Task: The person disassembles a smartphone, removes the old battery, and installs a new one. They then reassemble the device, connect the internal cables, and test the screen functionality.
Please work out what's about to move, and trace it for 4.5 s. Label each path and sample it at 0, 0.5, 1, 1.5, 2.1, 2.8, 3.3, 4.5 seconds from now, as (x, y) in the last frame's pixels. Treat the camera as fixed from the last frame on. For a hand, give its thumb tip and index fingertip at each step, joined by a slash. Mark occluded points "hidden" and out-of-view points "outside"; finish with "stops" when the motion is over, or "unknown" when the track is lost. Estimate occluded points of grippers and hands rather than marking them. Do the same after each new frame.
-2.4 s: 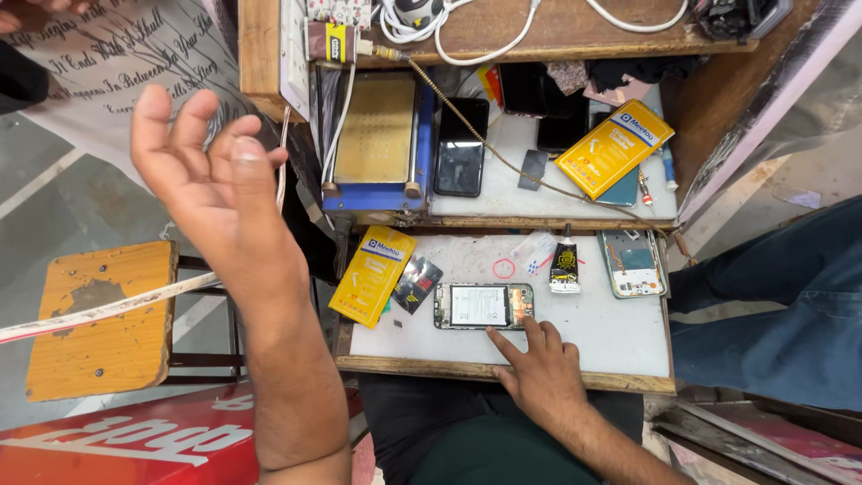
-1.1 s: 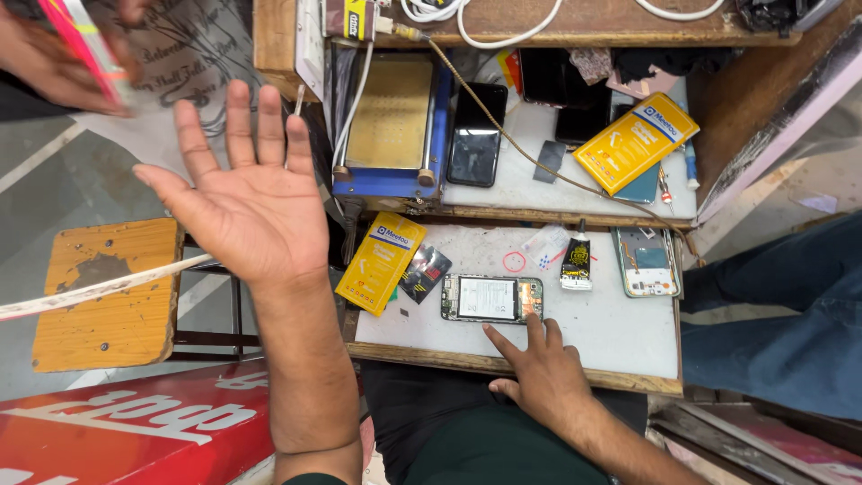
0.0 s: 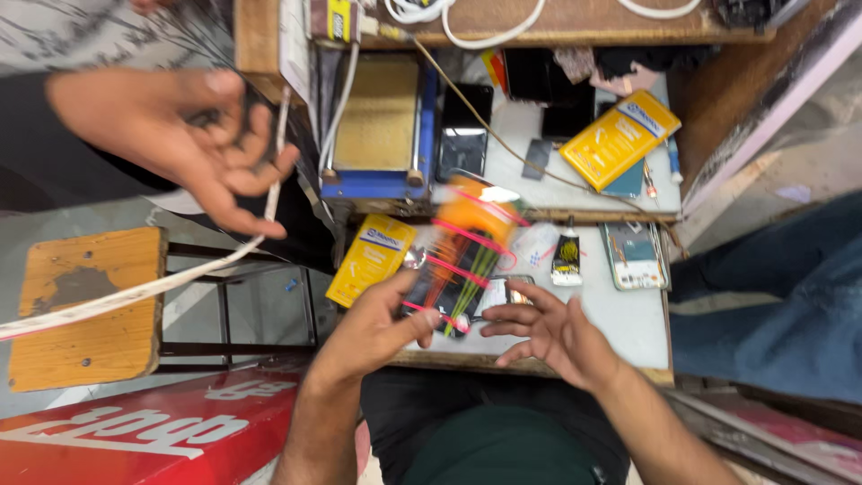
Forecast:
phone wrapped in rubber bands: (462, 259) (509, 328) (494, 337) (474, 357) (409, 431) outside outside (495, 448)
left hand: (435, 316)/(447, 290) (459, 297)/(451, 269) (489, 376)/(484, 328) (428, 383)/(423, 353) (367, 415)/(370, 385) (412, 453)/(431, 427) (477, 463)/(506, 435) (458, 362)/(480, 368)
right hand: (576, 293)/(508, 282) (539, 314)/(484, 309) (518, 323)/(473, 316) (502, 346)/(454, 337) (455, 412)/(397, 414) outside/(441, 453) outside/(522, 461) (573, 457)/(478, 436)

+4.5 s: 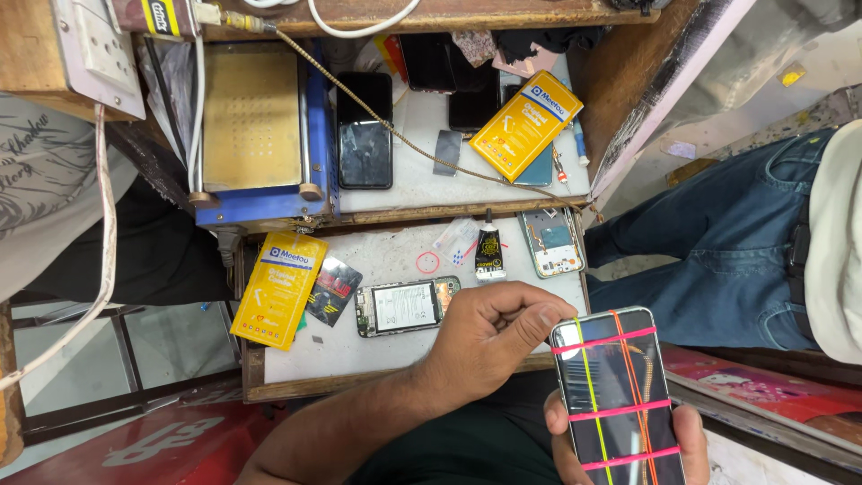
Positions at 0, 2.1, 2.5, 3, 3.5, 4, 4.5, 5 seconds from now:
yellow Meetoo screen box: (527, 125) (527, 125) (527, 125) (527, 125) (527, 125) (527, 125) (520, 51) (536, 43)
right hand: (703, 398)/(567, 400) (403, 333)/(391, 312) (418, 310)/(419, 299) (414, 365)/(405, 333) (433, 336)/(429, 319) (438, 308)/(431, 297) (447, 296)/(440, 285) (456, 309)/(448, 299)

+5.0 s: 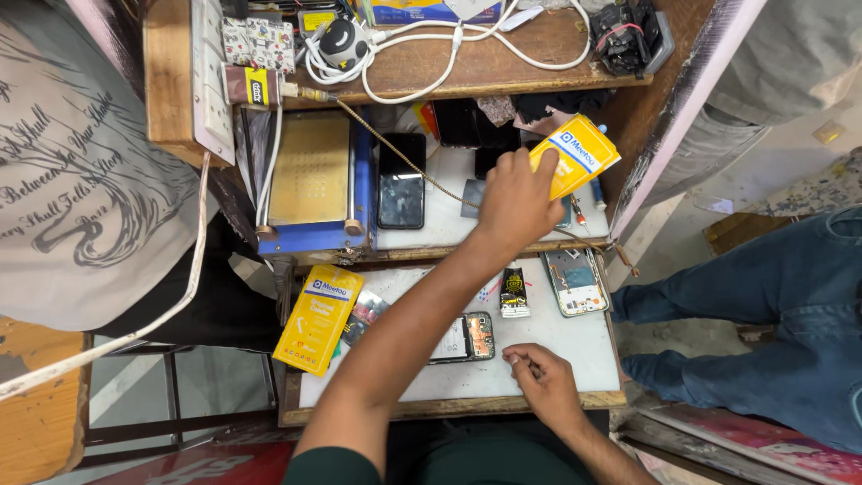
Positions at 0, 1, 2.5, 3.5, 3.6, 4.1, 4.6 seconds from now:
yellow Meetoo screen box: (566, 162) (519, 348) (477, 276) (412, 248) stops
black and gold replacement screen: hidden (521, 355) (369, 347) (397, 302) (387, 299) (362, 293) (365, 295)
left hand: (556, 204)/(550, 157) (485, 396)/(481, 360) (313, 324)/(329, 312) (344, 288)/(357, 290) (338, 286)/(350, 288) (327, 280)/(321, 277) (457, 307)/(456, 281)
right hand: (510, 356)/(504, 349) (506, 385)/(531, 311) (467, 312)/(442, 250) (499, 296)/(486, 284) stops

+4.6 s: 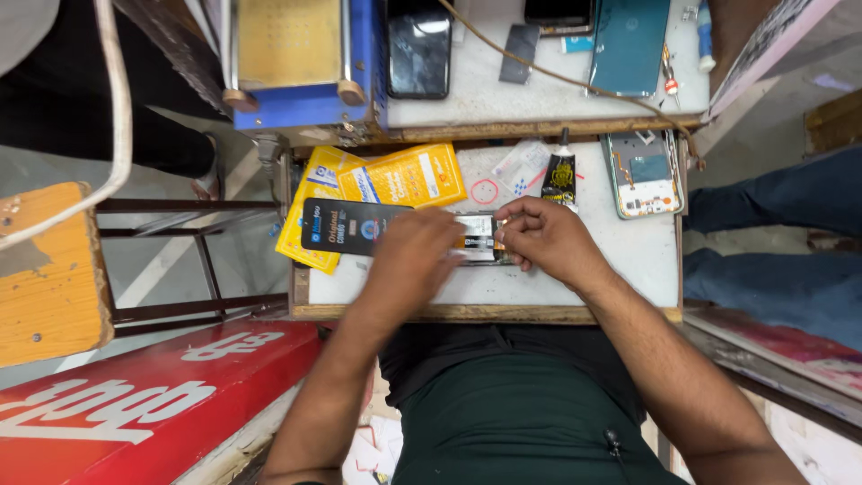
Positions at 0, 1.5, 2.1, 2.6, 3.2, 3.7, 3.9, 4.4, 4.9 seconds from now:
left hand: (448, 254)/(448, 226) (470, 249)/(484, 234) (475, 246)/(489, 229) (473, 240)/(486, 224) (476, 254)/(490, 238) (473, 264)/(492, 237) (445, 256)/(454, 232) (367, 242)/(368, 227) (415, 244)/(413, 221)
right hand: (501, 235)/(497, 222) (512, 254)/(507, 241) (520, 253)/(504, 234) (516, 249)/(502, 230) (524, 251)/(509, 236) (524, 266)/(502, 255) (523, 261)/(501, 247) (518, 251)/(495, 238) (511, 251)/(491, 239)

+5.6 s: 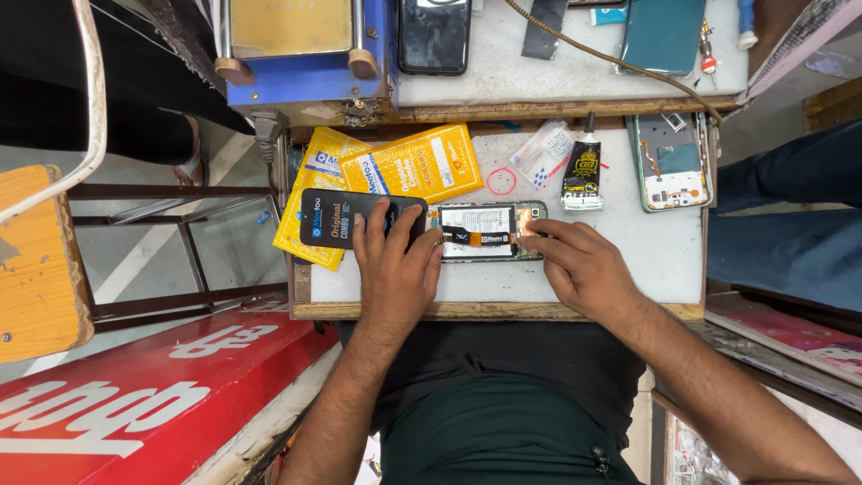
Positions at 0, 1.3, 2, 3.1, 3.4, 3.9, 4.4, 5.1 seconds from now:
yellow Meetoo screen box: (412, 166) (412, 166) (412, 166) (412, 166) (412, 166) (412, 166) (414, 179) (494, 233)
black and gold replacement screen: (364, 222) (364, 223) (362, 227) (405, 248) (384, 257) (307, 281) (321, 294) (371, 233)
left hand: (440, 251)/(435, 233) (373, 271)/(361, 195) (366, 279)/(357, 204) (361, 301)/(367, 269) (330, 292)/(315, 268) (274, 292)/(253, 263) (279, 310)/(268, 270) (360, 248)/(327, 249)
right hand: (554, 259)/(528, 242) (524, 251)/(524, 243) (519, 248)/(521, 245) (449, 224)/(432, 215) (416, 259)/(414, 241) (377, 255)/(355, 202) (406, 234)/(342, 139) (459, 293)/(465, 213)

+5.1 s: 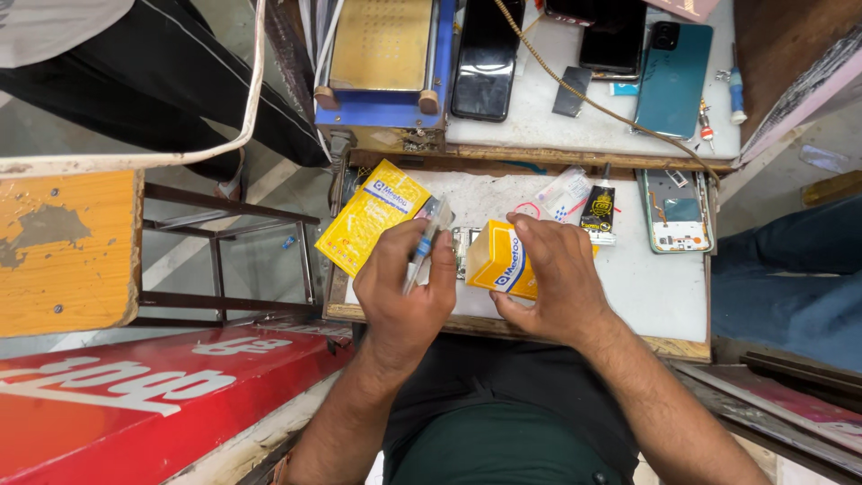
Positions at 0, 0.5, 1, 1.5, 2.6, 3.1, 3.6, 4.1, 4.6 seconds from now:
opened phone chassis with battery: (465, 253) (465, 253) (465, 253) (465, 253) (465, 253) (465, 253) (552, 207) outside outside
yellow Meetoo screen box: (523, 260) (524, 271) (514, 275) (506, 271) (521, 264) (633, 65) outside stops
black and gold replacement screen: (426, 247) (422, 232) (421, 217) (451, 229) hidden hidden hidden hidden hidden
left hand: (446, 236)/(425, 233) (446, 235)/(430, 215) (441, 211)/(421, 191) (456, 237)/(457, 215) (503, 245)/(491, 204) (486, 284)/(504, 220) (503, 259)/(518, 211) (574, 129)/(555, 73) (708, 48)/outside
right hand: (500, 293)/(520, 220) (497, 306)/(522, 230) (491, 305)/(526, 244) (477, 300)/(516, 243) (553, 263)/(552, 234) (668, 57)/(649, 39) outside outside (754, 203)/(711, 182)

